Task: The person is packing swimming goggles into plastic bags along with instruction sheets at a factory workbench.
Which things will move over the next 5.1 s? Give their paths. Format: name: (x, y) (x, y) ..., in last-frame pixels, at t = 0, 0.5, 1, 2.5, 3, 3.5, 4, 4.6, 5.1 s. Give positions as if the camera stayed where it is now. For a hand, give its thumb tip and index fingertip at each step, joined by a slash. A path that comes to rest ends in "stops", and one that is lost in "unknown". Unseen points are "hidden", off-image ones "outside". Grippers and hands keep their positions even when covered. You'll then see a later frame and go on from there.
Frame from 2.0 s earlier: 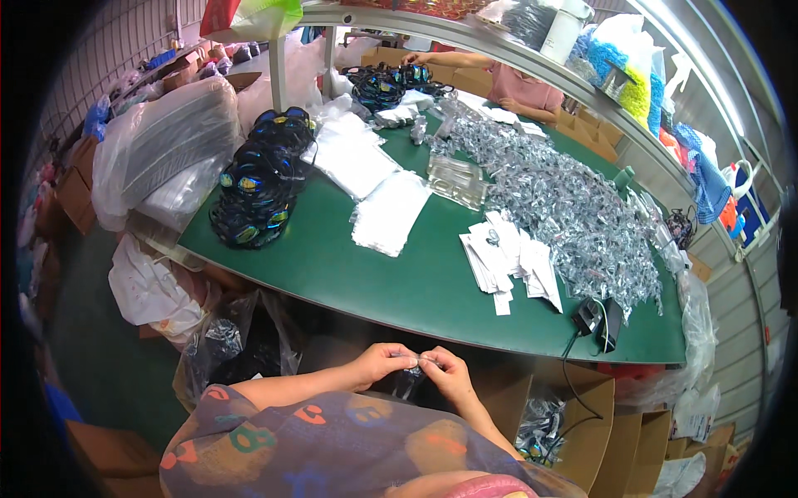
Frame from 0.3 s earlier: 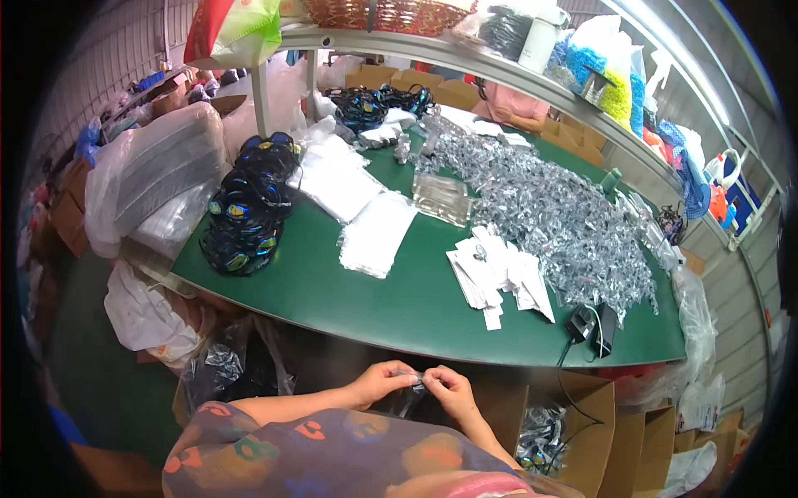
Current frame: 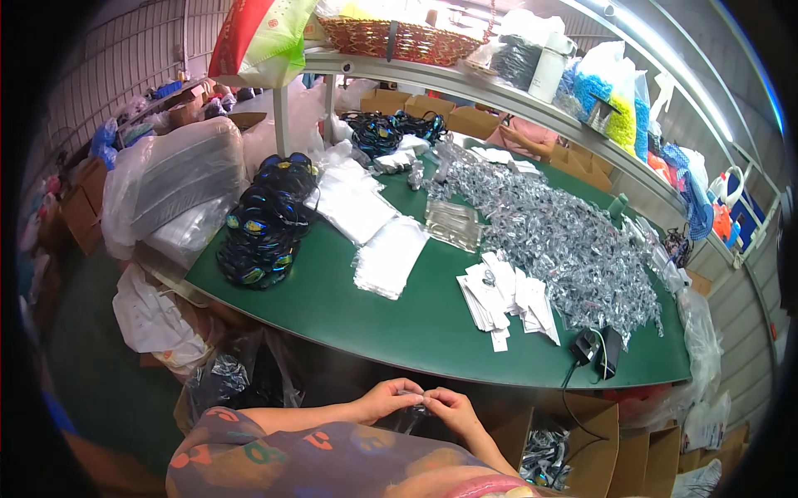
clear plastic bag containing dark swimming goggles: (410, 416) (414, 413) (416, 404) (420, 416) (401, 424) (392, 417) (396, 419) (405, 414) (405, 415)
left hand: (419, 397)/(422, 394) (419, 402)/(421, 398) (422, 394)/(424, 388) (429, 406)/(431, 402) (391, 415)/(392, 412) (376, 402)/(384, 397) (381, 410)/(384, 407) (411, 413)/(416, 406) (415, 405)/(421, 396)
right hand: (425, 399)/(421, 400) (432, 393)/(433, 388) (437, 393)/(437, 386) (437, 406)/(439, 403) (410, 426)/(405, 424) (406, 423)/(402, 421) (408, 423)/(405, 421) (419, 408)/(419, 401) (422, 403)/(422, 397)

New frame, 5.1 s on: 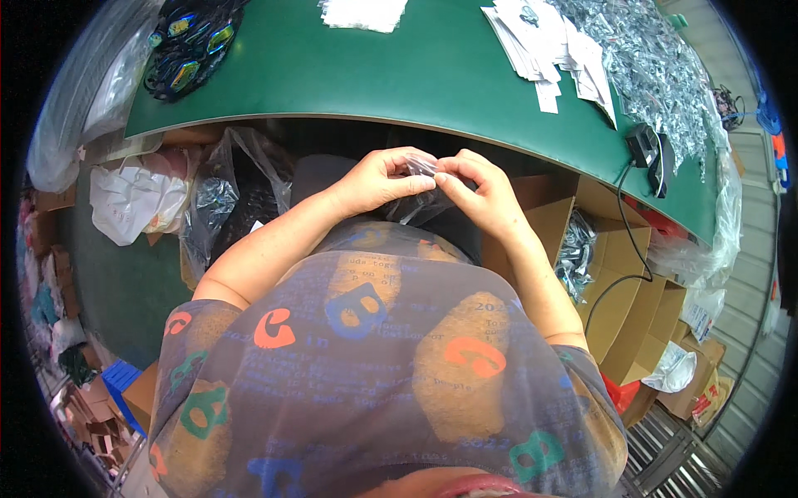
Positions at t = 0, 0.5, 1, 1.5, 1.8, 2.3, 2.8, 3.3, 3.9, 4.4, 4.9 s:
clear plastic bag containing dark swimming goggles: (418, 198) (418, 194) (422, 189) (419, 183) (420, 192) (400, 195) (398, 190) (396, 187) (397, 190) (395, 185) (394, 178)
left hand: (430, 183)/(438, 168) (432, 178)/(437, 162) (430, 161)/(435, 155) (430, 172)/(431, 159) (410, 177)/(412, 169) (390, 175)/(395, 168) (388, 182)/(393, 170) (381, 181)/(384, 170) (389, 183)/(390, 173) (389, 178)/(387, 168) (385, 174)/(387, 161)
right hand: (440, 180)/(440, 169) (438, 174)/(438, 168) (449, 162)/(446, 152) (443, 170)/(432, 157) (429, 177)/(419, 165) (420, 176)/(420, 171) (416, 182)/(416, 177) (418, 183)/(416, 177) (414, 184)/(414, 176) (411, 177)/(411, 170) (409, 176)/(409, 170)

